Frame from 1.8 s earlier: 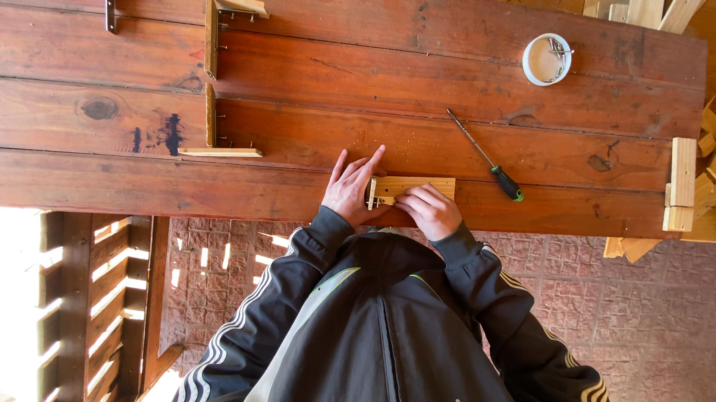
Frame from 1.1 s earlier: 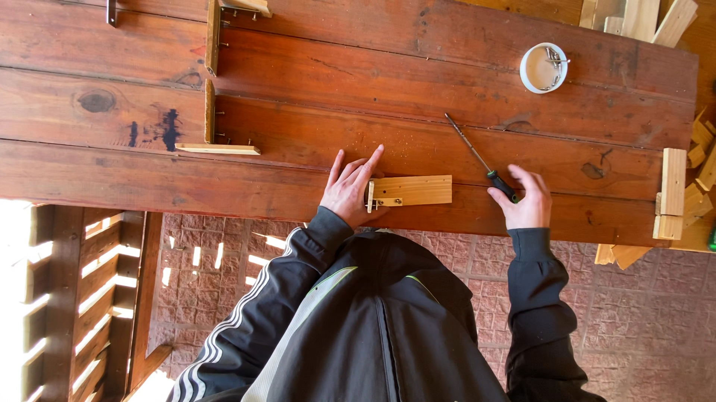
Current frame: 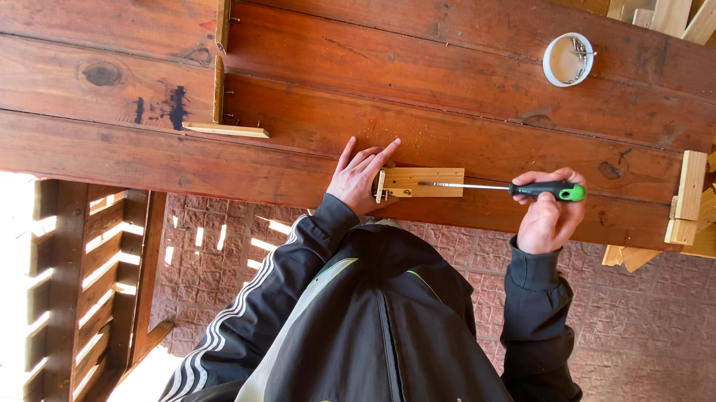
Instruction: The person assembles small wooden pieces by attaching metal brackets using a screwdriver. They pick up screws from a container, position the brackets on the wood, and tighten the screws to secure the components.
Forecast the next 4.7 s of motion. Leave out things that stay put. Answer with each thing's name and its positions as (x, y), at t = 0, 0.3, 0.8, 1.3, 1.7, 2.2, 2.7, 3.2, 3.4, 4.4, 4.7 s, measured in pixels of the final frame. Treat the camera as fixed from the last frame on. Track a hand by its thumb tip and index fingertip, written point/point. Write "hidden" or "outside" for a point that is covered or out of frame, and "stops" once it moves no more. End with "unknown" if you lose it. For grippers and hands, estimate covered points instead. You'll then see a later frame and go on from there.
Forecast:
screwdriver with black and green handle: (509, 189) (501, 196) (493, 195) (441, 217) (434, 218) (446, 216) (441, 217) (439, 221) (438, 214) (441, 224) (482, 224)
right hand: (549, 187)/(553, 175) (542, 206)/(555, 186) (531, 206)/(543, 186) (465, 245)/(456, 234) (484, 234)/(441, 230) (442, 228)/(479, 225) (457, 248)/(441, 228) (439, 235)/(455, 225) (452, 236)/(444, 220) (446, 237)/(455, 235) (484, 240)/(491, 221)

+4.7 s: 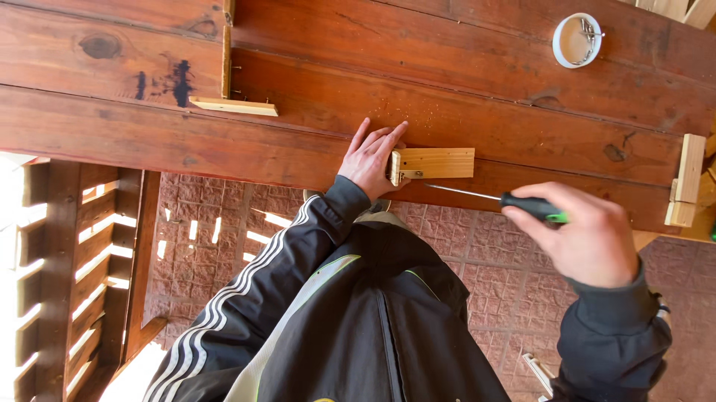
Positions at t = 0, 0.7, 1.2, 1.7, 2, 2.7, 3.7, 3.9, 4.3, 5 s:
screwdriver with black and green handle: (502, 200) (525, 161) stops
L-shaped wooden assembly with bracket: (431, 163) (434, 164) (435, 164) (438, 171) (435, 171) (400, 161) (354, 47) (363, 43) (362, 29) (342, 86)
left hand: (408, 180)/(404, 122) (396, 188)/(398, 125) (390, 188)/(392, 144) (392, 194)/(387, 152) (392, 190)/(389, 152) (377, 181)/(364, 137) (350, 62)/(342, 45) (356, 55)/(344, 40) (351, 33)/(341, 23) (306, 45)/(293, 36)
right hand: (506, 216)/(513, 196) (530, 178)/(542, 165) (455, 181)/(462, 141) (457, 186)/(457, 151) (442, 189)/(447, 154) (409, 178)/(416, 145) (381, 60)/(375, 47) (385, 54)/(383, 45) (376, 37)/(378, 24) (357, 97)/(358, 89)

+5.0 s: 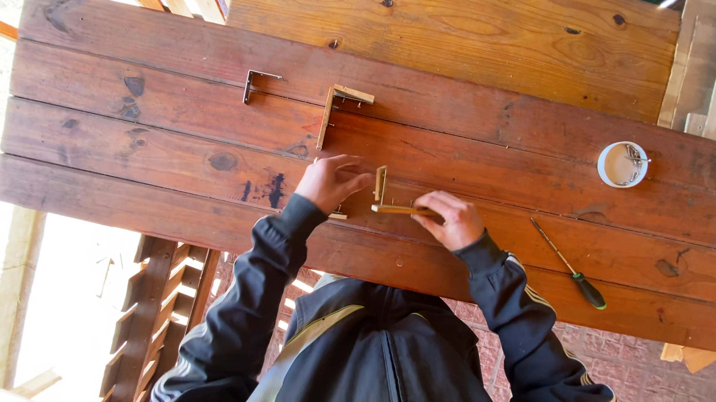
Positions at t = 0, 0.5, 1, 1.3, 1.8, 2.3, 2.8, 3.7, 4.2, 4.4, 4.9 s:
L-shaped wooden assembly with bracket: (403, 208) (385, 220) (385, 222) (388, 222) (387, 221) (388, 219) (389, 217) (401, 219) stops
metal L-bracket: (252, 76) (252, 76) (252, 76) (252, 76) (252, 76) (252, 76) (252, 76) (246, 68) (409, 249) (443, 282) (501, 274)
left hand: (377, 181)/(366, 166) (280, 157)/(276, 137) (375, 192)/(365, 181) (374, 192)/(370, 186) (379, 193)/(371, 183) (378, 192)/(371, 180) (370, 172)/(361, 166) (246, 91)/(247, 67) (396, 256)/(404, 243) (434, 280)/(427, 280) (491, 285)/(491, 274)
right hand: (414, 214)/(415, 207) (396, 229)/(395, 222) (396, 230)/(397, 222) (397, 230)/(397, 219) (398, 230)/(396, 221) (398, 228)/(400, 216) (398, 229)/(404, 215) (459, 252)/(462, 242) (433, 293)/(451, 271) (461, 297)/(465, 288) (565, 323)/(571, 313)

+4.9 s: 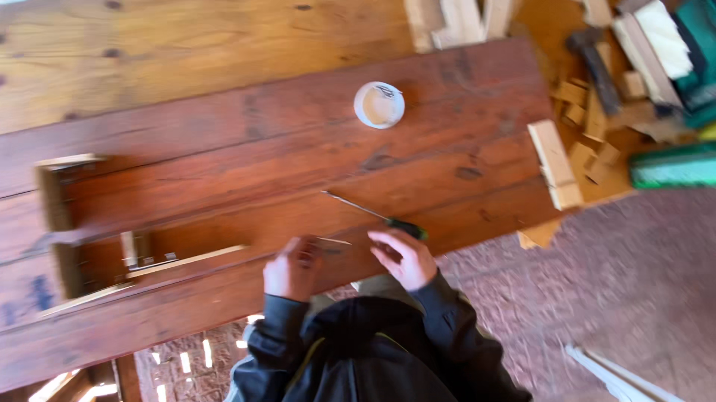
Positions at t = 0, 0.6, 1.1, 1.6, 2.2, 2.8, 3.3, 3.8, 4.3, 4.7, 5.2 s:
metal L-bracket: (327, 240) (280, 217) (269, 220) (271, 222) (288, 226) (295, 240) (301, 232) (299, 230) (304, 226) stops
small square wooden block: (566, 195) (566, 195) (557, 116) (571, 109) (439, 128) (320, 217) (320, 217) (323, 208) stops
left hand: (322, 257)/(316, 248) (283, 227)/(269, 215) (277, 230)/(262, 219) (274, 232)/(262, 224) (290, 232)/(286, 226) (295, 248)/(291, 243) (298, 238)/(298, 233) (290, 243)/(289, 236) (294, 239)/(294, 233) stops
right hand: (374, 247)/(369, 236) (540, 137)/(578, 108) (524, 143)/(547, 113) (536, 131)/(557, 109) (425, 153)/(431, 119) (336, 227)/(310, 204) (334, 234)/(308, 205) (332, 194)/(331, 202) (348, 198)/(333, 192) (352, 224)/(329, 195) (342, 204)/(338, 216)

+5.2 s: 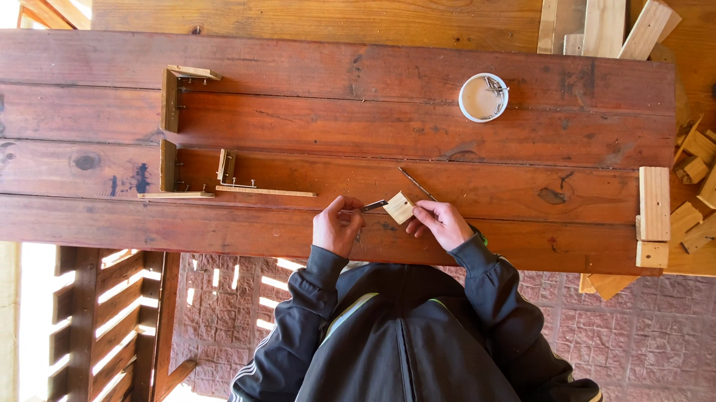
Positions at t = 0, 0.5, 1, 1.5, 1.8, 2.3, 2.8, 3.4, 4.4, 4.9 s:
metal L-bracket: (370, 207) (396, 215) (394, 210) (388, 208) (387, 209) (385, 207) (380, 208) (357, 211) (339, 220) (356, 230)
small square wooden block: (399, 208) (451, 208) (672, 257) (654, 258) (662, 252) stops
rectangular wooden plank with holes: (654, 203) (654, 203) (654, 203) (654, 203) (654, 203) (684, 173) (621, 157) (396, 193) (379, 207) (384, 225)
left hand: (358, 214)/(362, 207) (386, 218)/(387, 214) (383, 213)/(389, 210) (377, 212)/(383, 209) (376, 212)/(381, 209) (372, 212)/(379, 208) (369, 213)/(376, 209) (349, 218)/(353, 208) (334, 227)/(332, 218) (346, 234)/(348, 229)
right hand: (413, 209)/(403, 216) (463, 216)/(460, 208) (684, 263)/(679, 260) (663, 260)/(674, 258) (675, 238)/(693, 236) (663, 192)/(702, 177) (599, 186)/(640, 160) (390, 225)/(417, 181) (393, 227)/(360, 204) (384, 241)/(389, 208)

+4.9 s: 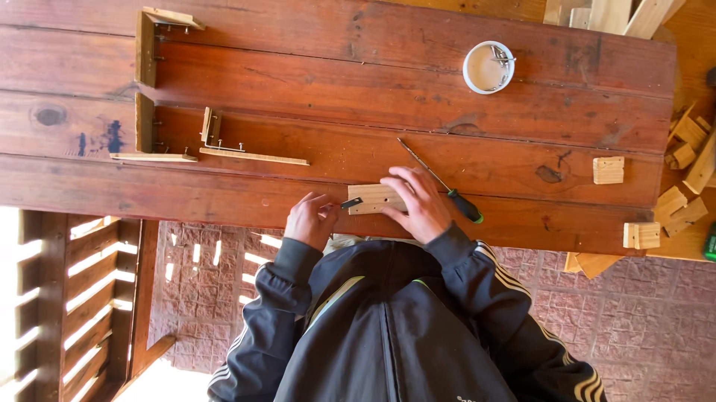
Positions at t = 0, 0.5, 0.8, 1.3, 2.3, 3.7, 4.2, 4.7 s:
metal L-bracket: (348, 204) (370, 189) (397, 170) (364, 199) (361, 207) (367, 209) stops
left hand: (338, 208)/(340, 203) (358, 195)/(359, 181) (363, 199)/(361, 153) (350, 205)/(355, 192) (350, 218)/(353, 203) (356, 214)/(355, 211) stops
right hand: (377, 217)/(384, 182) (384, 188)/(384, 185) (418, 168)/(416, 167) (386, 202)/(382, 193) (380, 208)/(377, 205) (379, 208)/(378, 205) (400, 193)/(399, 187) (501, 73)/(501, 72)

